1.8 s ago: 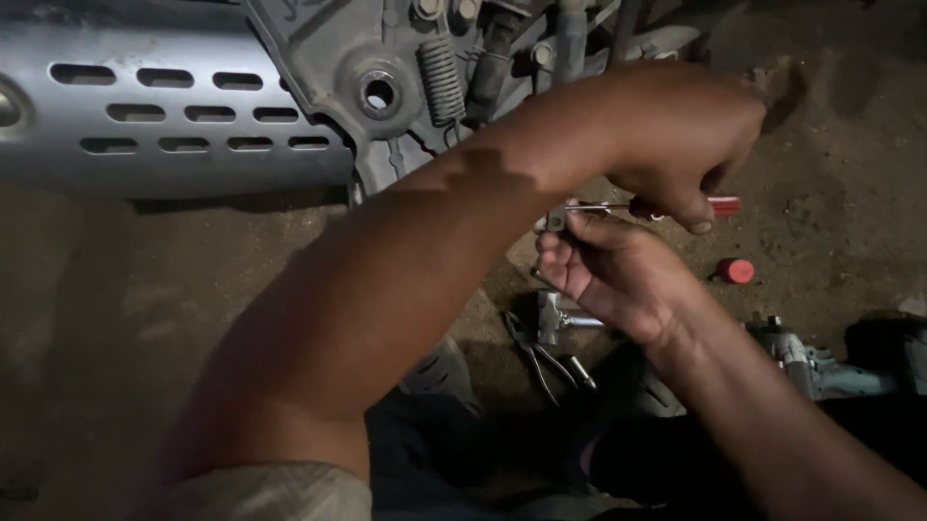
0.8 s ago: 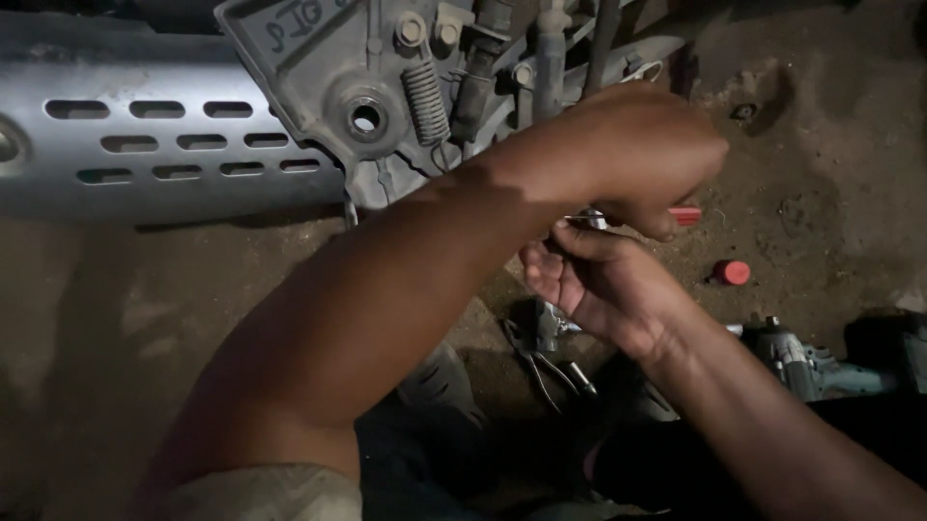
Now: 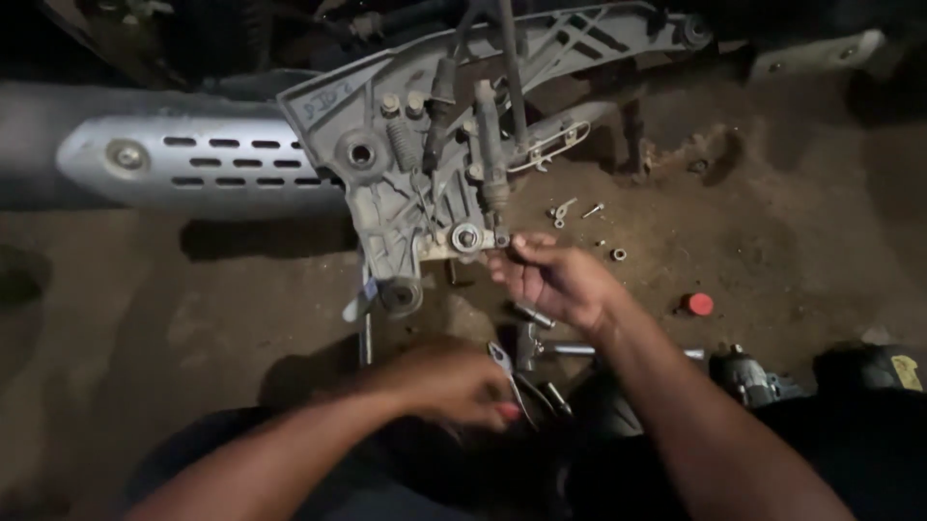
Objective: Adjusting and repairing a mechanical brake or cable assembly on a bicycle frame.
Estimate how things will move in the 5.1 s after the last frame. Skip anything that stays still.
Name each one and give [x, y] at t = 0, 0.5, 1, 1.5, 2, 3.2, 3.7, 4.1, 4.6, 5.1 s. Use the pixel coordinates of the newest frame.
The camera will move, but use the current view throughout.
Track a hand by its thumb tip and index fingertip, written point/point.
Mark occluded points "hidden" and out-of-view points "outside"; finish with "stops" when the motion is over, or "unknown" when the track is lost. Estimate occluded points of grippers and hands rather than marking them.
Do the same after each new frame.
left hand: [503, 431]/[503, 408] [483, 254]/[506, 250] [492, 266]/[503, 264] [491, 267]/[501, 266] [494, 273]/[499, 270] [510, 247]/[521, 247] [502, 251]/[517, 248] [499, 264]/[510, 262] [492, 254]/[503, 254] [503, 255]/[505, 252]
right hand: [520, 239]/[497, 245] [531, 260]/[514, 242] [605, 275]/[603, 267] [559, 275]/[558, 261] [576, 220]/[581, 217] [537, 242]/[525, 219] [534, 240]/[528, 220] [583, 257]/[581, 248] [546, 266]/[549, 259] [559, 172]/[556, 171]

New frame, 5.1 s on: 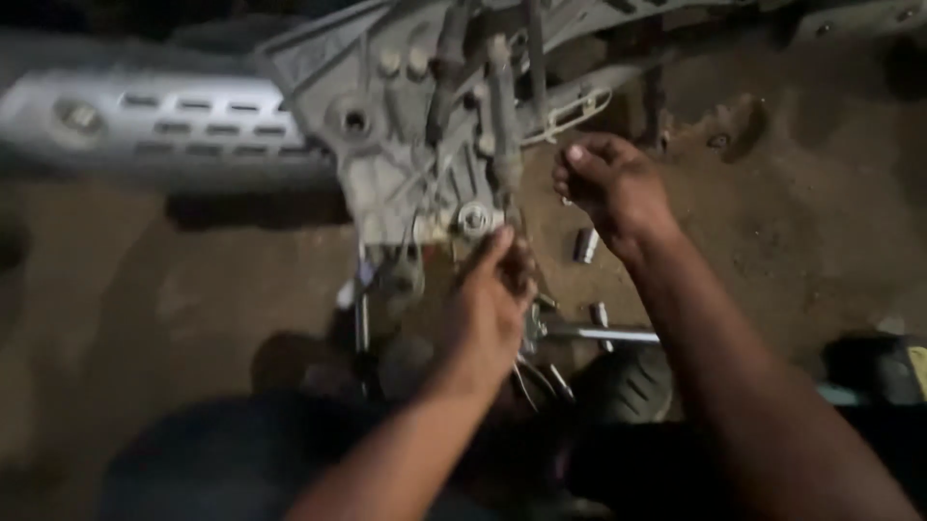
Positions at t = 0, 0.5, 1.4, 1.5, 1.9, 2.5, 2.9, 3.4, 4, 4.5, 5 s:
left hand: [507, 248]/[509, 243] [500, 210]/[511, 217] [509, 214]/[516, 208] [512, 213]/[519, 201] [505, 214]/[514, 209] [505, 214]/[516, 209] [513, 214]/[520, 211] [515, 212]/[526, 211] [505, 211]/[519, 207] [507, 217]/[516, 214] [495, 228]/[507, 229]
right hand: [575, 154]/[571, 152] [546, 189]/[544, 176] [531, 183]/[534, 172] [528, 185]/[531, 173] [530, 175]/[528, 174] [537, 165]/[537, 165] [539, 175]/[543, 171] [540, 182]/[541, 180] [537, 170]/[538, 176] [530, 187]/[536, 180] [527, 356]/[531, 348]

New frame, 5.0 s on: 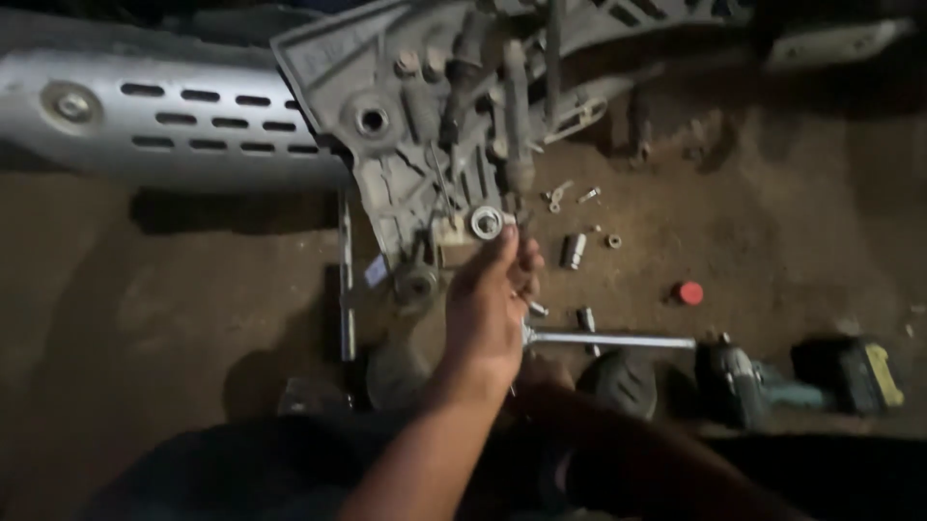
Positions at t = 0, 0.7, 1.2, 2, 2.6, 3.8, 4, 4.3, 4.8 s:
metal pliers: hidden hidden [614, 242] [615, 225] [610, 231] [619, 223] [620, 219] [615, 220] [579, 245]
right hand: [513, 360]/[516, 352] [531, 396]/[520, 390] [634, 292]/[611, 216] [625, 289]/[609, 222] [617, 292]/[599, 236] [635, 276]/[629, 200] [625, 285]/[604, 225] [619, 283]/[603, 244] [612, 294]/[590, 225]

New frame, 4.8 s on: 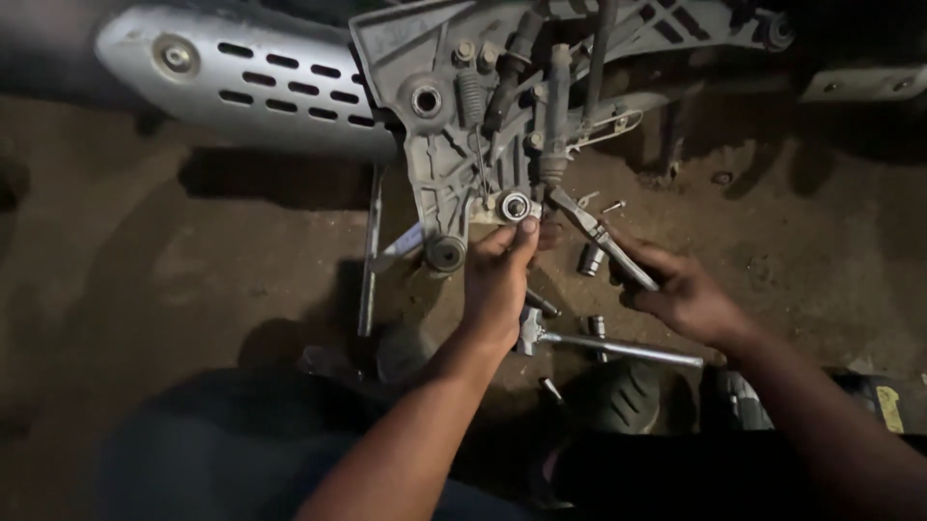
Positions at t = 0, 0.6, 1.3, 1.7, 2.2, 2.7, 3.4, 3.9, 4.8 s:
metal pliers: [601, 239] [602, 237] [618, 231] [666, 204] [603, 240] [649, 202] [638, 239] [630, 228] [642, 222]
right hand: [625, 298]/[610, 232] [637, 286]/[629, 255] [637, 294]/[619, 238] [653, 287]/[655, 265] [640, 286]/[626, 263] [647, 272]/[638, 255] [652, 300]/[637, 281] [643, 288]/[631, 266] [654, 299]/[642, 278]

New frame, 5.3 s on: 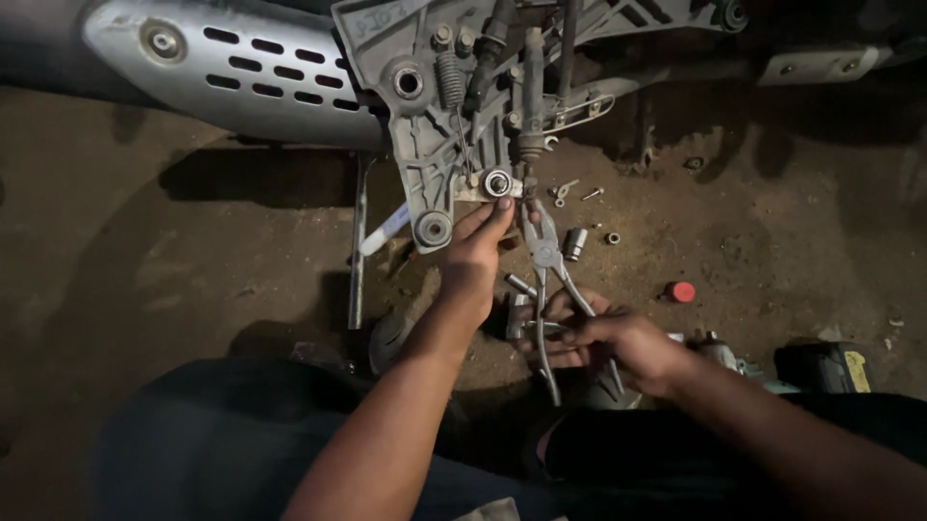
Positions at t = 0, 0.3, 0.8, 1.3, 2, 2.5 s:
metal pliers: [550, 272] [540, 270] [531, 278] [543, 273] [578, 242] [593, 188]
right hand: [573, 340]/[546, 310] [556, 345]/[530, 305] [537, 341]/[521, 307] [552, 334]/[544, 314] [626, 278]/[615, 279] [684, 185]/[667, 160]

